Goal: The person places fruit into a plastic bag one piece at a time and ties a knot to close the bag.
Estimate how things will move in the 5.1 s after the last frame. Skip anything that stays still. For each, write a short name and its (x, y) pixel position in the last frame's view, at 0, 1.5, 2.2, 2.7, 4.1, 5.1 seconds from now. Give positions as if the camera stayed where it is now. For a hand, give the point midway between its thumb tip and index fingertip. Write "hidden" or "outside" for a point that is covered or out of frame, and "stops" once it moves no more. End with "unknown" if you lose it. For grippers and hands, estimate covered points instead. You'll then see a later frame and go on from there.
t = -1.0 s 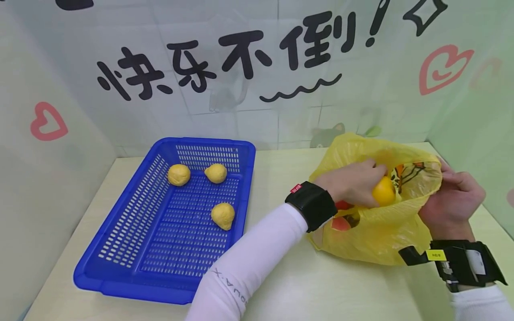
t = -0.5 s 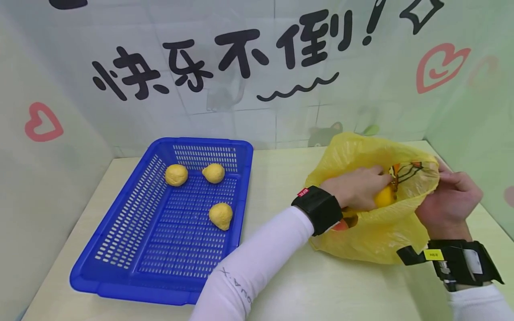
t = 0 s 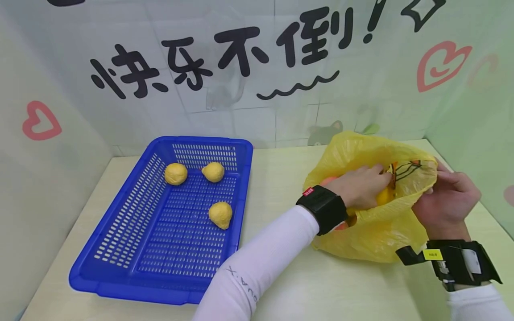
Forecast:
orange: (382, 194) (367, 192) (362, 192) stops
left hand: (378, 190) (365, 189) (364, 178) (325, 155) (184, 169) (186, 174)

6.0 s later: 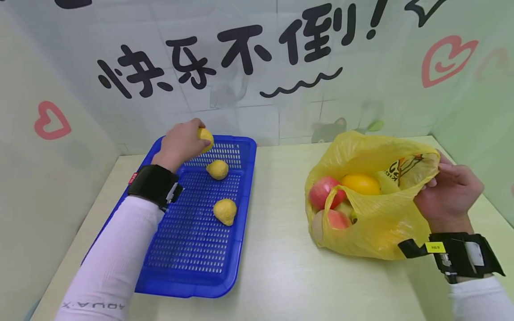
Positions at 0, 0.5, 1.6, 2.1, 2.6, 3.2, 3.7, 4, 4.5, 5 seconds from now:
yellow lemon: (204, 140) (258, 127) (361, 179) (371, 192) (368, 196) (364, 195) (359, 195) stops
left hand: (206, 136) (260, 125) (358, 179) (364, 191) (357, 196) (355, 196) (339, 183) (305, 160) (235, 152) (224, 170)

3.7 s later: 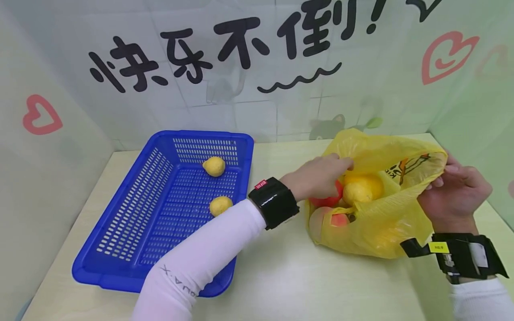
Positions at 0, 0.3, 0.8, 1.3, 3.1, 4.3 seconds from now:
yellow lemon: (214, 166) (214, 166) (214, 166) (217, 165) (266, 134) (385, 175)
left hand: (337, 181) (303, 158) (232, 149) (220, 167) (265, 135) (378, 174)

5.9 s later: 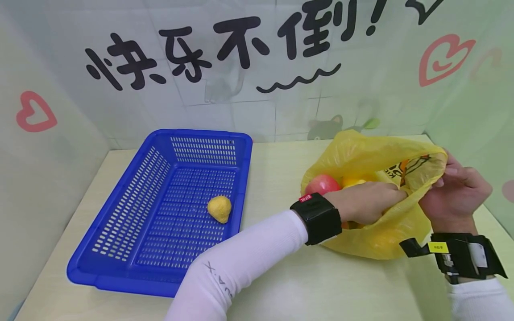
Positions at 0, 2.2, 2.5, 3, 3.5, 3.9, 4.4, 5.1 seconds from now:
left hand: (389, 213) (373, 189) (339, 169) (268, 160) (230, 191) (227, 209) (225, 210) (223, 210)

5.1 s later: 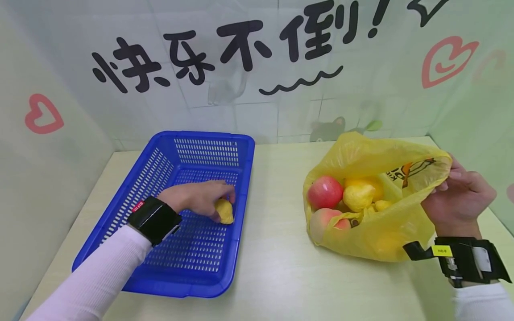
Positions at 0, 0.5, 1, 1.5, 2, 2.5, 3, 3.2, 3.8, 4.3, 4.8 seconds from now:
yellow lemon: (223, 210) (223, 203) (219, 180) (262, 162) (303, 160) (327, 160) (359, 181) (368, 189) (385, 198) (385, 205) (386, 209)
left hand: (225, 211) (224, 204) (222, 180) (263, 162) (302, 161) (325, 161) (355, 181) (363, 187) (379, 200) (381, 205) (385, 214)

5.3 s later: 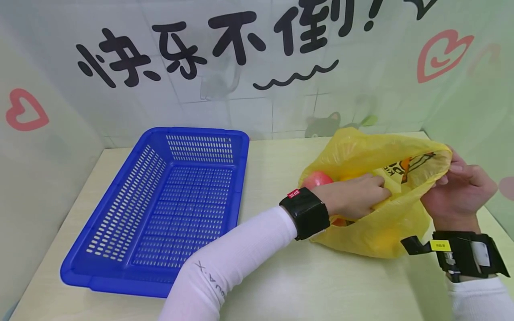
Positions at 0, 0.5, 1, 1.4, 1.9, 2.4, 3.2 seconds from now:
left hand: (375, 207) (372, 205) (377, 206) (380, 200) (375, 185) (340, 169) (301, 164)
right hand: (437, 168) (437, 166) (440, 170) (439, 170) (437, 167) (430, 167) (407, 165)

